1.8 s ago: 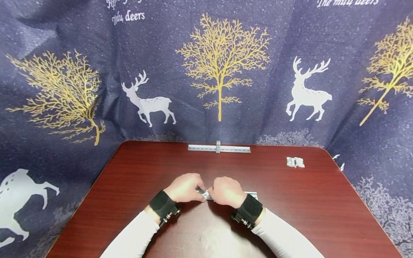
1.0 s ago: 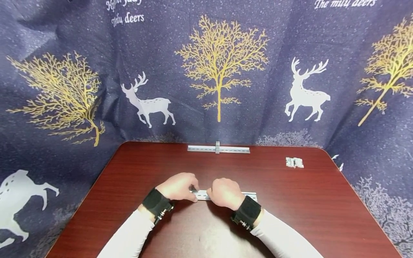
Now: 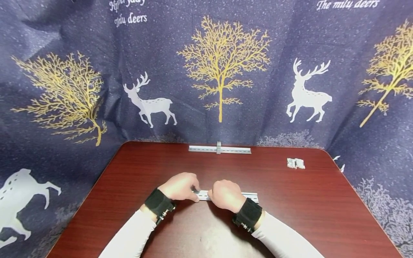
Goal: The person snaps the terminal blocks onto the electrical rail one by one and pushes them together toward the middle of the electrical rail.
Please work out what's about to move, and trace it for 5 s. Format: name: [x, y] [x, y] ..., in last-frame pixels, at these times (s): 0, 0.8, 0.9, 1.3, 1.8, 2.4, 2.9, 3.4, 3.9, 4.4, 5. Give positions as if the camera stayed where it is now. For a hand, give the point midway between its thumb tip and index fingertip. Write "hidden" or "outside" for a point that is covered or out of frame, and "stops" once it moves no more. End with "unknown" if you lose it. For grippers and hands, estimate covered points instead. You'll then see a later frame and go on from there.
right hand: [214, 195] [215, 195] [214, 195] [219, 186] [236, 168] [264, 155] [285, 154] [301, 157] [302, 163] [303, 165] [305, 166]

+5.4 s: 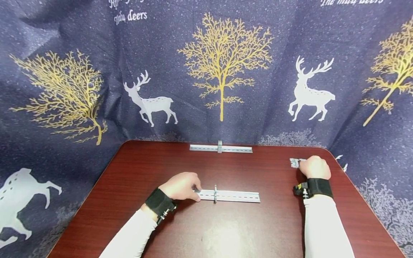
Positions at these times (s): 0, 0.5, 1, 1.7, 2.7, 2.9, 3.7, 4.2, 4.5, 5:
grey terminal block: [302, 161] [302, 161] [303, 161] [301, 159] [267, 147] [260, 149] [231, 160] [220, 167] [217, 171] [214, 173]
left hand: [199, 197] [198, 198] [198, 198] [198, 197] [201, 193] [202, 187] [205, 173] [209, 174] [210, 176] [208, 178]
right hand: [308, 167] [309, 166] [308, 165] [305, 163] [269, 150] [262, 151] [233, 163] [221, 170] [217, 173] [215, 176]

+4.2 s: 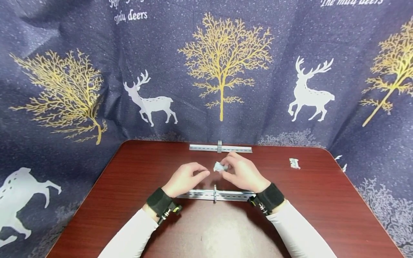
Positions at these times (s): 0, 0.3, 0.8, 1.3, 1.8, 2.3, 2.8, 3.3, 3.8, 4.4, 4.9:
grey terminal block: [219, 167] [216, 171] [214, 173] [214, 174] [215, 177] [216, 180] [219, 178] [224, 175] [226, 174] [227, 178] [225, 185]
left hand: [208, 174] [210, 176] [208, 178] [208, 177] [210, 179] [211, 181] [209, 177] [207, 180] [207, 187] [207, 191] [207, 196]
right hand: [221, 170] [217, 173] [214, 176] [215, 174] [214, 179] [218, 183] [223, 179] [229, 174] [231, 172] [230, 175] [226, 184]

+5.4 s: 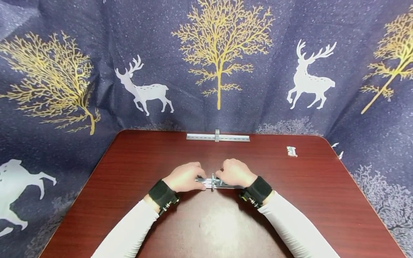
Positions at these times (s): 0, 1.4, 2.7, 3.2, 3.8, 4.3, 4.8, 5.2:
right hand: [222, 176] [220, 181] [220, 184] [219, 186] [220, 184] [223, 176] [245, 152] [262, 148]

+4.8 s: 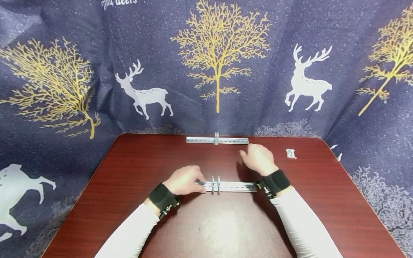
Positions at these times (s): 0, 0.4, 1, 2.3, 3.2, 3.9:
grey terminal block: [291, 153] [291, 153] hidden [288, 151] [262, 145] [241, 147]
left hand: [204, 189] [205, 189] [205, 189] [205, 189] [205, 189] [206, 175]
right hand: [244, 154] [261, 150] [283, 147] [290, 153] [263, 147] [242, 151]

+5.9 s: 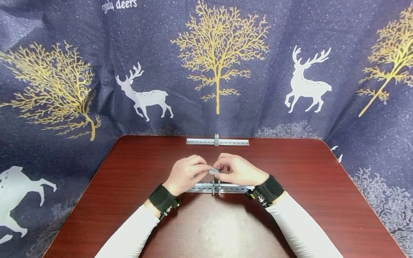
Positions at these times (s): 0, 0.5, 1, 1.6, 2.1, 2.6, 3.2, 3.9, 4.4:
grey terminal block: [214, 171] [213, 170] [214, 169] [221, 163] [225, 170] [226, 175] [226, 182] [226, 187] [226, 187]
left hand: [209, 170] [209, 169] [209, 169] [210, 173] [209, 190] [207, 193] stops
right hand: [213, 175] [213, 174] [215, 174] [226, 167] [229, 170] [229, 177] [227, 182] [227, 186] [226, 188]

